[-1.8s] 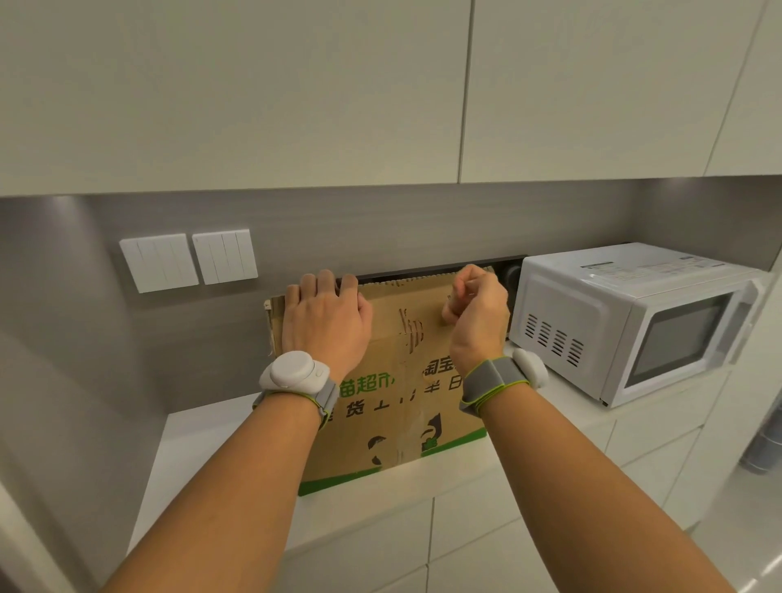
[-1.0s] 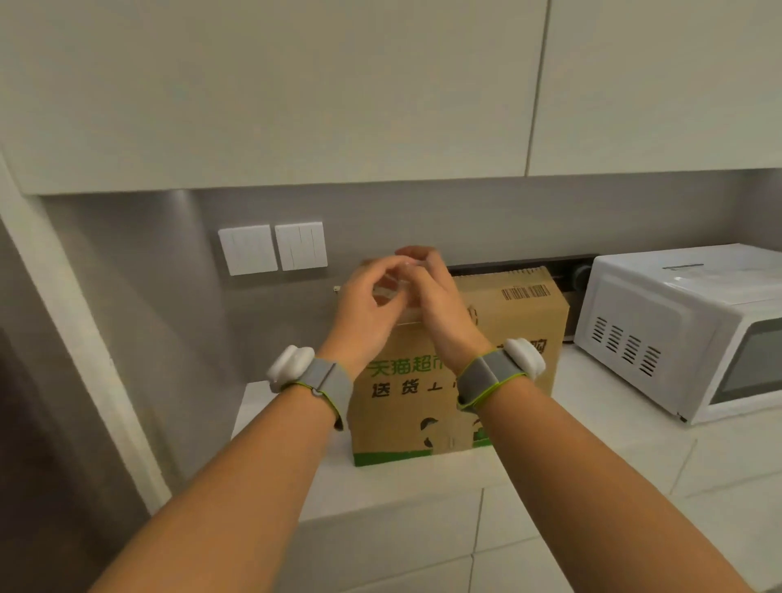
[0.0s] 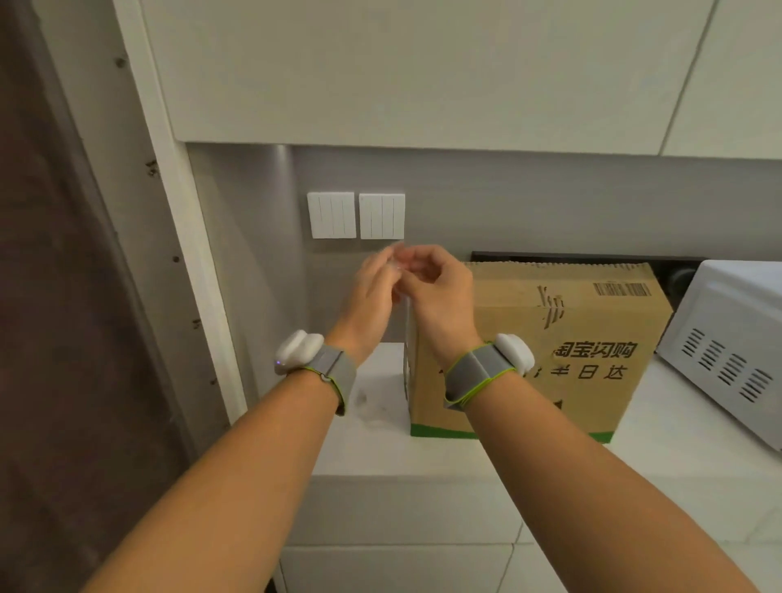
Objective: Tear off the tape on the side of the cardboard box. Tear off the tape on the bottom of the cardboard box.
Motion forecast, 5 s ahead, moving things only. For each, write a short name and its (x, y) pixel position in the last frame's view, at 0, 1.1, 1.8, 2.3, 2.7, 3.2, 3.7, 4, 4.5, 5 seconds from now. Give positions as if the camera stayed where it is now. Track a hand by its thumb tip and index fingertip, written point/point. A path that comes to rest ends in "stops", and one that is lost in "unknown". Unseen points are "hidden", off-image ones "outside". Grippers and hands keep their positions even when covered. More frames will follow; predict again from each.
brown printed cardboard box: (532, 346) (532, 346) (532, 346) (532, 346) (532, 346) (530, 348) (547, 358) (531, 368) (505, 367) (486, 369)
piece of clear tape: (398, 267) (347, 335) (336, 350) (329, 360) (349, 384) hidden hidden hidden hidden hidden
left hand: (393, 270)/(404, 244) (341, 338)/(355, 353) (337, 346)/(348, 362) (331, 356)/(338, 349) (346, 353)/(351, 363) (371, 293)/(409, 316) (421, 296)/(425, 301) (450, 273)/(453, 266) (454, 295)/(460, 317) (512, 311)/(518, 328)
right hand: (404, 276)/(399, 259) (357, 377)/(356, 368) (362, 401)/(363, 394) (374, 399)/(356, 392) (350, 402)/(343, 405) (404, 309)/(416, 292) (442, 326)/(464, 329) (468, 340)/(468, 340) (562, 319)/(555, 312) (567, 314)/(553, 308)

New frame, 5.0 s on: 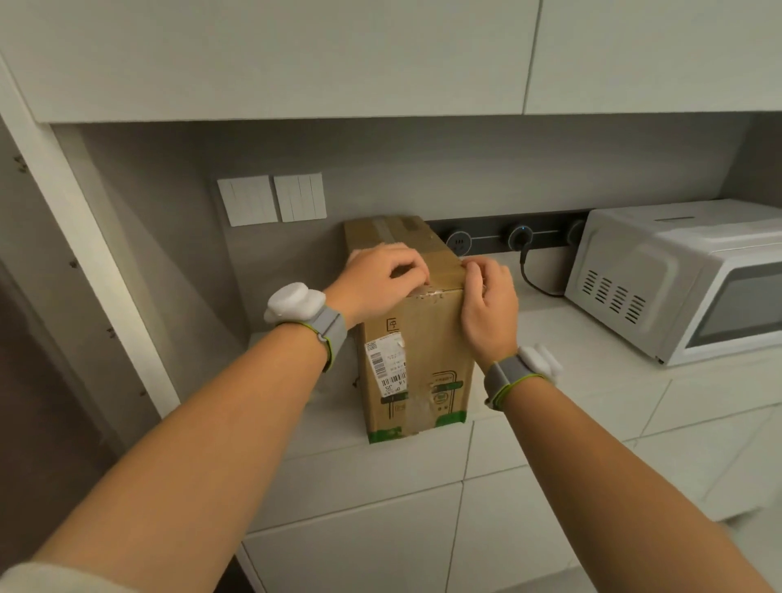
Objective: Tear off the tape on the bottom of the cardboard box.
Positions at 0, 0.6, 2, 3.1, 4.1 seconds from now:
left hand: (423, 268)/(431, 283) (418, 274)/(424, 287) (400, 265)/(429, 285) stops
right hand: (473, 266)/(463, 262) (411, 346)/(443, 343) (431, 325)/(446, 322) (439, 304)/(435, 304) (444, 303)/(441, 302)

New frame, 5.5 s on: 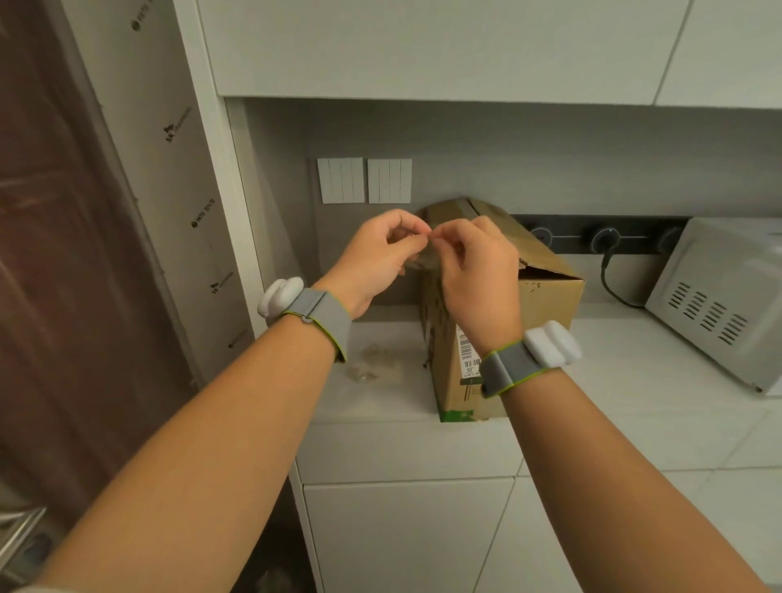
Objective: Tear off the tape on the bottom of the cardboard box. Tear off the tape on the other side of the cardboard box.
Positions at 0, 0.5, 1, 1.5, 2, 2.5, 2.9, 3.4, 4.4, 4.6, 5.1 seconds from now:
brown printed cardboard box: (495, 312) (495, 312) (495, 312) (510, 306) (527, 312) (529, 308) (528, 307) (517, 308) (542, 301) (543, 297) (536, 289)
strip of clear tape: (425, 251) (423, 241) (400, 241) hidden hidden hidden hidden hidden hidden hidden hidden
left hand: (423, 240)/(431, 235) (417, 225)/(426, 228) (384, 229)/(410, 228) (380, 270)/(385, 280) (392, 298)/(397, 305) (360, 291)/(361, 289) (352, 295)/(363, 294) (378, 287)/(390, 286) (501, 236)/(503, 238) (535, 241)/(518, 240) (548, 255)/(519, 237)
right hand: (439, 237)/(436, 234) (431, 233)/(425, 230) (412, 230)/(403, 232) (459, 269)/(454, 266) (480, 271)/(489, 258) (480, 268)/(482, 265) (475, 266)/(479, 260) (474, 271)/(485, 261) (557, 280)/(571, 266) (547, 275)/(573, 258) (529, 302)/(575, 254)

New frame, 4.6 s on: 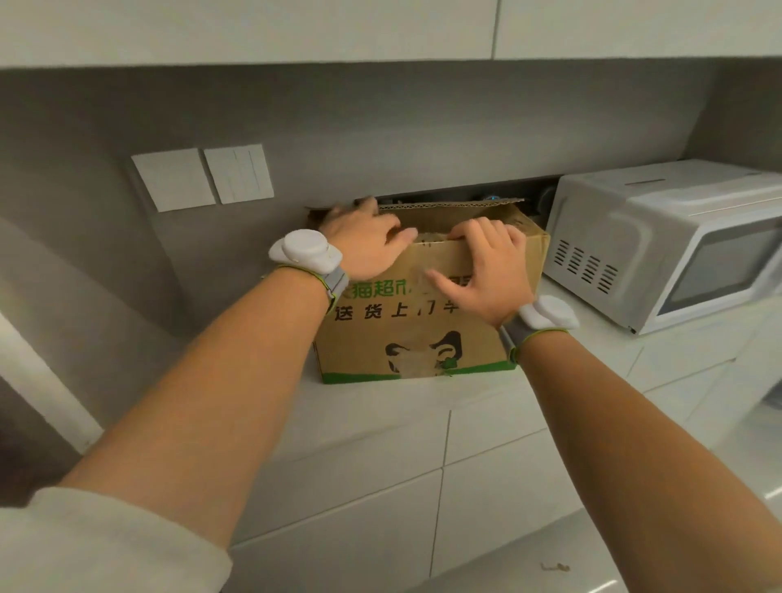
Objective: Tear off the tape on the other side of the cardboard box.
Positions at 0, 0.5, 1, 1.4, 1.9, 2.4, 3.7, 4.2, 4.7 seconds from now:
brown printed cardboard box: (425, 293) (419, 282) (416, 279) (414, 279) (413, 279) (414, 270) (418, 280) stops
left hand: (410, 228)/(396, 228) (427, 242)/(399, 222) (427, 231)/(402, 223) (426, 231)/(402, 227) (401, 224)/(392, 209) (407, 221)/(389, 182) (413, 226)/(389, 218) stops
right hand: (428, 265)/(452, 241) (419, 293)/(454, 235) (419, 286)/(450, 237) (416, 289)/(448, 238) (433, 267)/(456, 235) (444, 248)/(454, 224) (432, 310)/(436, 281) (427, 312)/(425, 288) (429, 319)/(433, 291)

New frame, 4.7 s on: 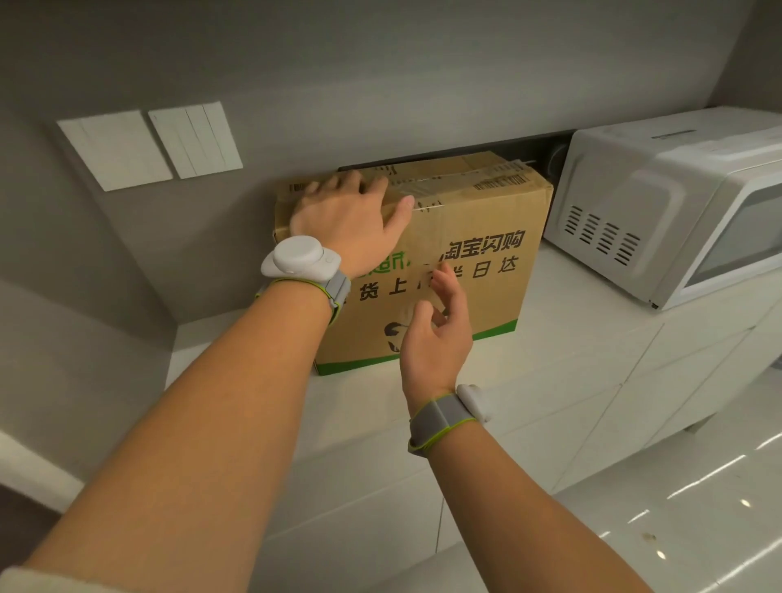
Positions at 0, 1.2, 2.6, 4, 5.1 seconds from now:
clear tape with brown residue: (426, 223) (426, 223) (428, 243) (436, 253) (422, 255)
right hand: (429, 307)/(432, 274) (418, 304)/(425, 277) (440, 272)/(433, 274) (428, 278)/(447, 263) (430, 265)/(428, 269)

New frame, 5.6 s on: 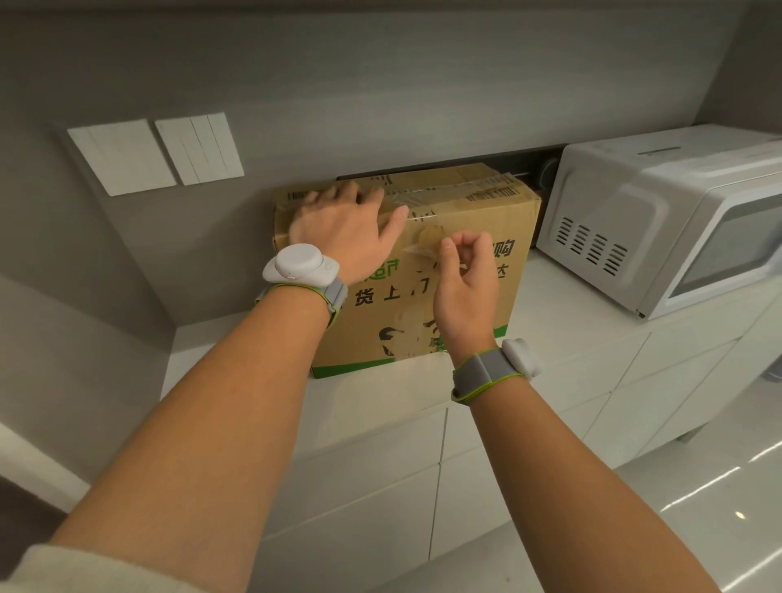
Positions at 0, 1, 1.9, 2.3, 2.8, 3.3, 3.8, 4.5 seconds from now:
clear tape with brown residue: (429, 237) (417, 167) (409, 154) (402, 162) (470, 148) (493, 166) (417, 196) (314, 223)
left hand: (398, 208)/(371, 198) (383, 199)/(375, 154) (405, 194)/(385, 148) (384, 160)/(382, 156) (381, 162)/(380, 156) (384, 171)/(379, 160) (387, 188)/(389, 174) (311, 235)/(313, 211)
right hand: (449, 240)/(445, 244) (430, 168)/(437, 170) (450, 140)/(428, 138) (412, 163)/(423, 172) (484, 131)/(479, 130) (506, 135)/(505, 181) (460, 149)/(423, 151) (335, 168)/(309, 163)

